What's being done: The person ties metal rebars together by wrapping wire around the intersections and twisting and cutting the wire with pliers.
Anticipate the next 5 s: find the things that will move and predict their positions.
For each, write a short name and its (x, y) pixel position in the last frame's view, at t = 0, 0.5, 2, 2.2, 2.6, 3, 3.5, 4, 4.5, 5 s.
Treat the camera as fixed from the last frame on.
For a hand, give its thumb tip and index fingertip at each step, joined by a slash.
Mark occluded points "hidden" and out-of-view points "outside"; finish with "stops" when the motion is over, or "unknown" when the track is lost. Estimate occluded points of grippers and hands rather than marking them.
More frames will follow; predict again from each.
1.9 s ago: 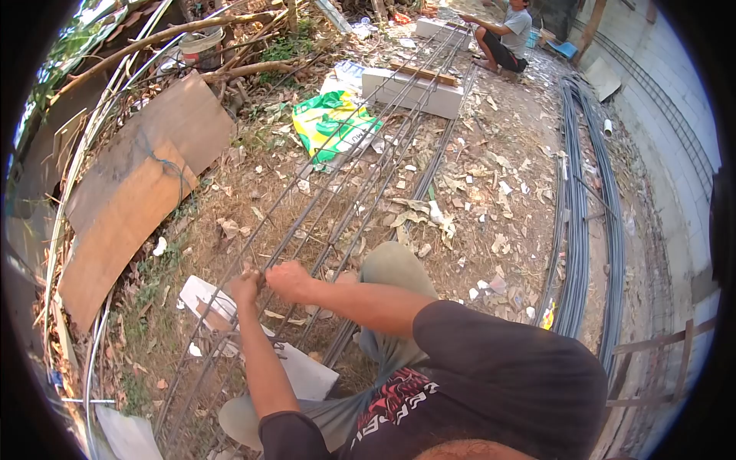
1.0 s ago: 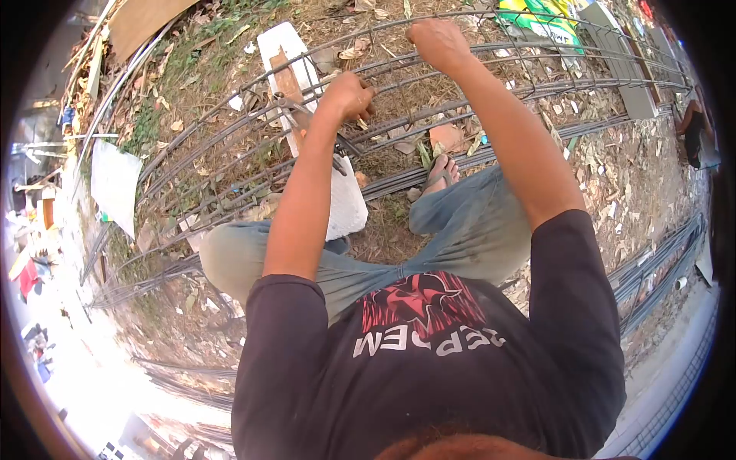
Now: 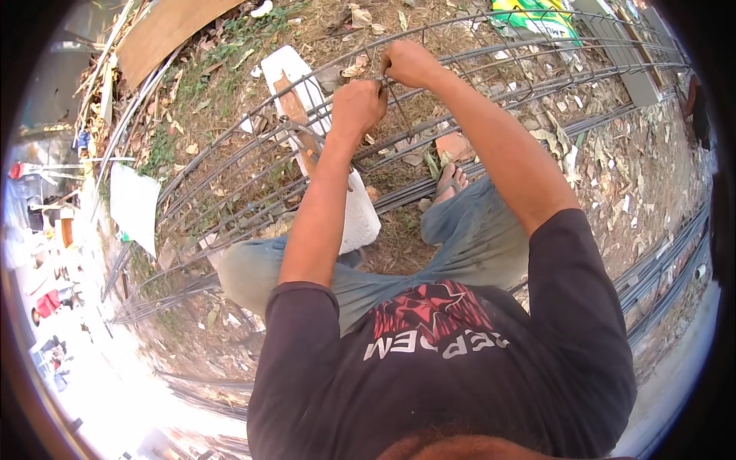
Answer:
left hand: (386, 93)/(375, 94) (382, 77)/(378, 86) (376, 82)/(371, 90) (377, 77)/(371, 82) (392, 80)/(371, 83) (379, 74)/(381, 63) (251, 176)/(240, 157) (253, 200)/(241, 181) (278, 183)/(269, 159) (339, 94)/(353, 92)
right hand: (392, 71)/(384, 70) (395, 72)/(395, 73) (402, 78)/(400, 75) (393, 90)/(399, 88) (434, 30)/(433, 29) (495, 56)/(486, 61) (384, 137)/(377, 123) (387, 124)/(384, 112) (506, 172)/(500, 171) (398, 119)/(392, 117)

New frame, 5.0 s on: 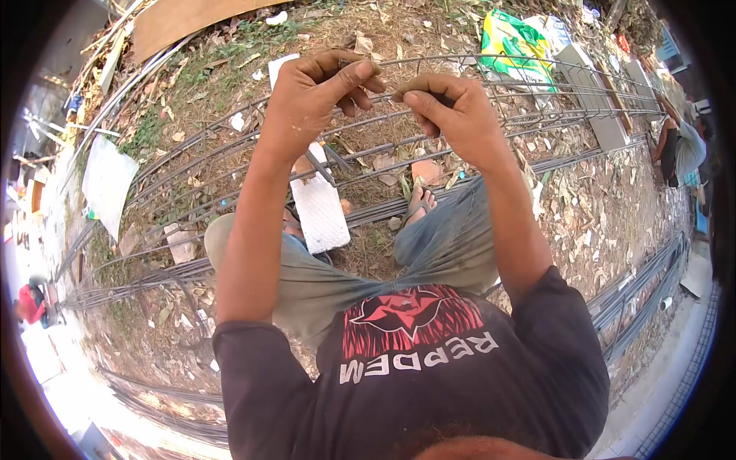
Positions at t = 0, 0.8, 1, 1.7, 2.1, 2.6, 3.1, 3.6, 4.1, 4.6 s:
short piece of tie wire: (389, 93) (385, 99) (380, 100) (380, 94) (374, 87) (374, 91) (373, 91) (370, 91) hidden hidden
left hand: (374, 64)/(377, 72) (357, 86)/(349, 90) (364, 99)/(359, 105) (374, 92)/(373, 91) (367, 100)/(363, 82) (383, 101)/(376, 91) (381, 99)/(375, 97) (379, 99)/(375, 96) (301, 62)/(294, 58) (294, 152)/(287, 146)
right hand: (407, 99)/(400, 101) (418, 110)/(418, 108) (392, 107)/(398, 115) (385, 104)/(394, 109) (378, 93)/(385, 84) (384, 89)/(387, 86) (392, 85)/(371, 78) (391, 88)/(390, 86) (418, 72)/(420, 66) (402, 73)/(407, 64)

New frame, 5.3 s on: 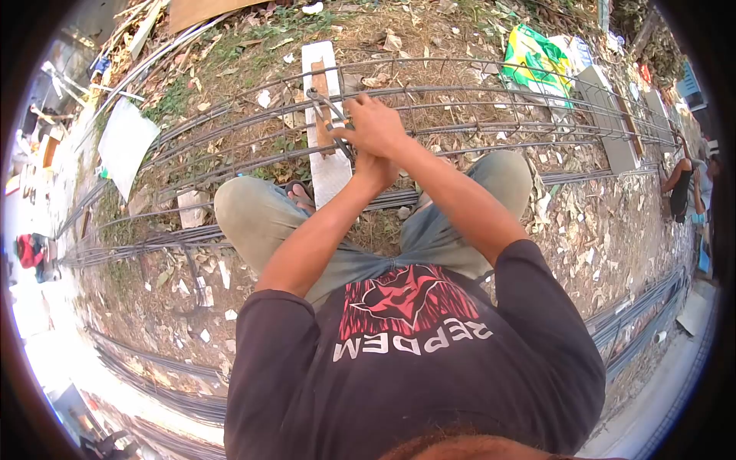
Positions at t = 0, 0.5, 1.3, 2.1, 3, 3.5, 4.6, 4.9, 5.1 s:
pliers with black and orange handles: (329, 117) (326, 114) (507, 53) (441, 64) (431, 78) stops
left hand: (401, 149)/(398, 126) (397, 156)/(389, 129) (395, 114)/(386, 104) (389, 100)/(390, 53) (395, 95)/(394, 56) stops
right hand: (334, 135)/(351, 106) (325, 131)/(332, 117) (508, 35)/(498, 44) (450, 65)/(449, 56) (440, 78)/(440, 65) (439, 69)/(442, 63) (443, 72)/(431, 63) (431, 67)/(424, 47) (435, 71)/(447, 56)

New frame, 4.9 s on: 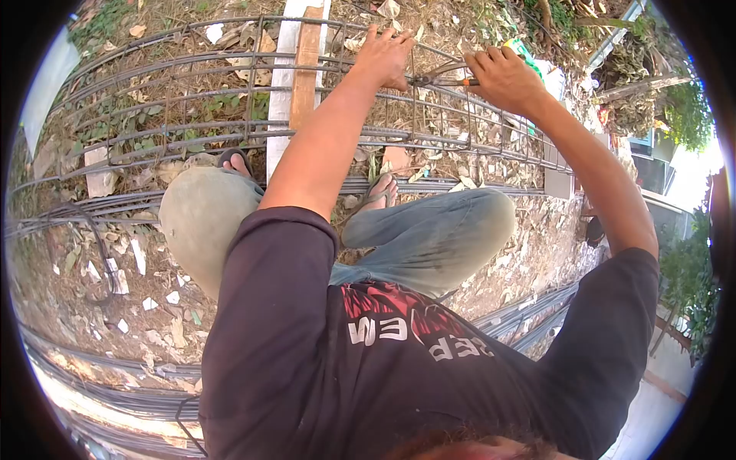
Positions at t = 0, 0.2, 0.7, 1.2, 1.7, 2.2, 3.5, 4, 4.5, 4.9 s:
pliers with black and orange handles: (449, 76) (448, 78) (451, 76) (447, 76) (458, 73) (461, 72) (457, 112) (469, 109) (455, 103) (492, 90)
left hand: (398, 85)/(412, 38) (398, 84)/(412, 37) (400, 84)/(413, 38) (400, 87)/(414, 38) (473, 88)/(457, 60) (480, 92)/(469, 65) (458, 62)/(459, 39) (387, 70)/(381, 60) (364, 121)/(359, 93) (370, 120)/(363, 92)
right hand: (469, 82)/(471, 57) (469, 88)/(485, 75) (491, 75)/(481, 64) (474, 80)/(484, 70) (484, 81)/(477, 62) (491, 75)/(498, 66) (475, 122)/(470, 118) (477, 135)/(476, 130) (449, 118)/(453, 118) (484, 120)/(486, 112)

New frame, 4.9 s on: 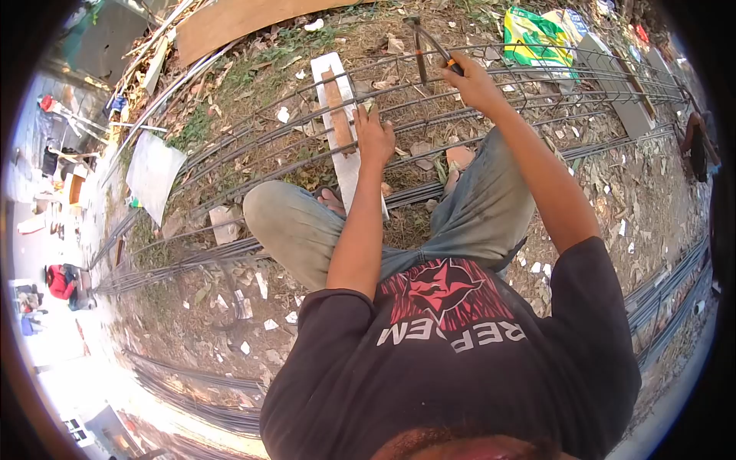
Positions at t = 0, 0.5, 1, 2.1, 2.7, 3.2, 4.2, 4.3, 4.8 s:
pliers with black and orange handles: (430, 48) (543, 25) (434, 91) (433, 96) (514, 60) (443, 39) (423, 39) (426, 41) (448, 60)
left hand: (385, 121)/(373, 106) (370, 114)/(357, 107) (286, 118)/(276, 103) (239, 377)/(263, 337) (240, 208)/(254, 194) (429, 136)/(408, 111) (432, 145)/(414, 126) (432, 139)/(413, 115) (244, 175)/(240, 170)
right hand: (441, 71)/(444, 66) (528, 31)/(523, 16) (443, 108)/(441, 95) (428, 61)/(425, 67) (493, 70)/(492, 72) (429, 36)/(432, 41) (413, 43)/(416, 48) (414, 47)/(418, 52) (453, 76)/(463, 71)

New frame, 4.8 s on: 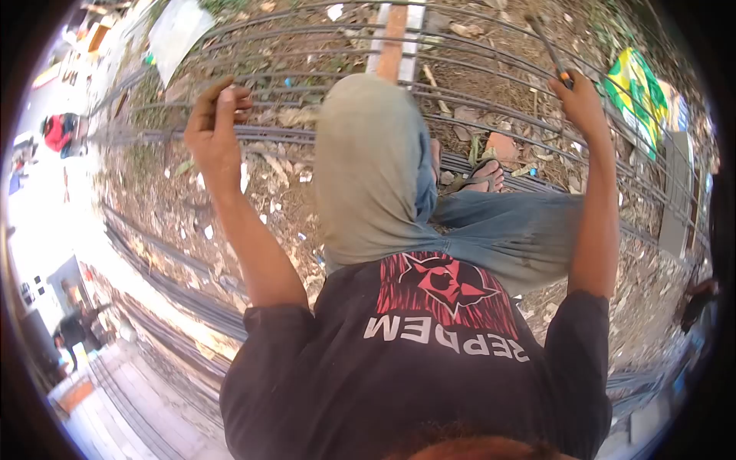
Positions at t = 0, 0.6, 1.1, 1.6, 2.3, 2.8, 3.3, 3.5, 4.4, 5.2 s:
pliers with black and orange handles: (554, 58) (532, 96) stops
curved bundle of dark tie wire: (225, 167) (225, 167) (225, 167) (220, 169) (282, 226) (310, 201) (273, 200) (270, 203) (291, 203) (290, 157)
left hand: (232, 90)/(232, 80) (295, 178)/(299, 182) (227, 178)/(221, 182) (229, 163)/(221, 169) (284, 220)/(282, 229) (315, 201)/(306, 205) (266, 190)/(277, 188) (252, 188)/(267, 188) (269, 173)/(282, 171) (271, 138)/(281, 137)
right hand: (551, 77)/(562, 78) (533, 79)/(543, 79) (632, 156)/(637, 154) (631, 308)/(636, 307) (635, 125)/(639, 115) (605, 146)/(609, 132) (415, 158)/(413, 137) (278, 223)/(282, 206) (289, 196)/(291, 201) (472, 203)/(470, 200)

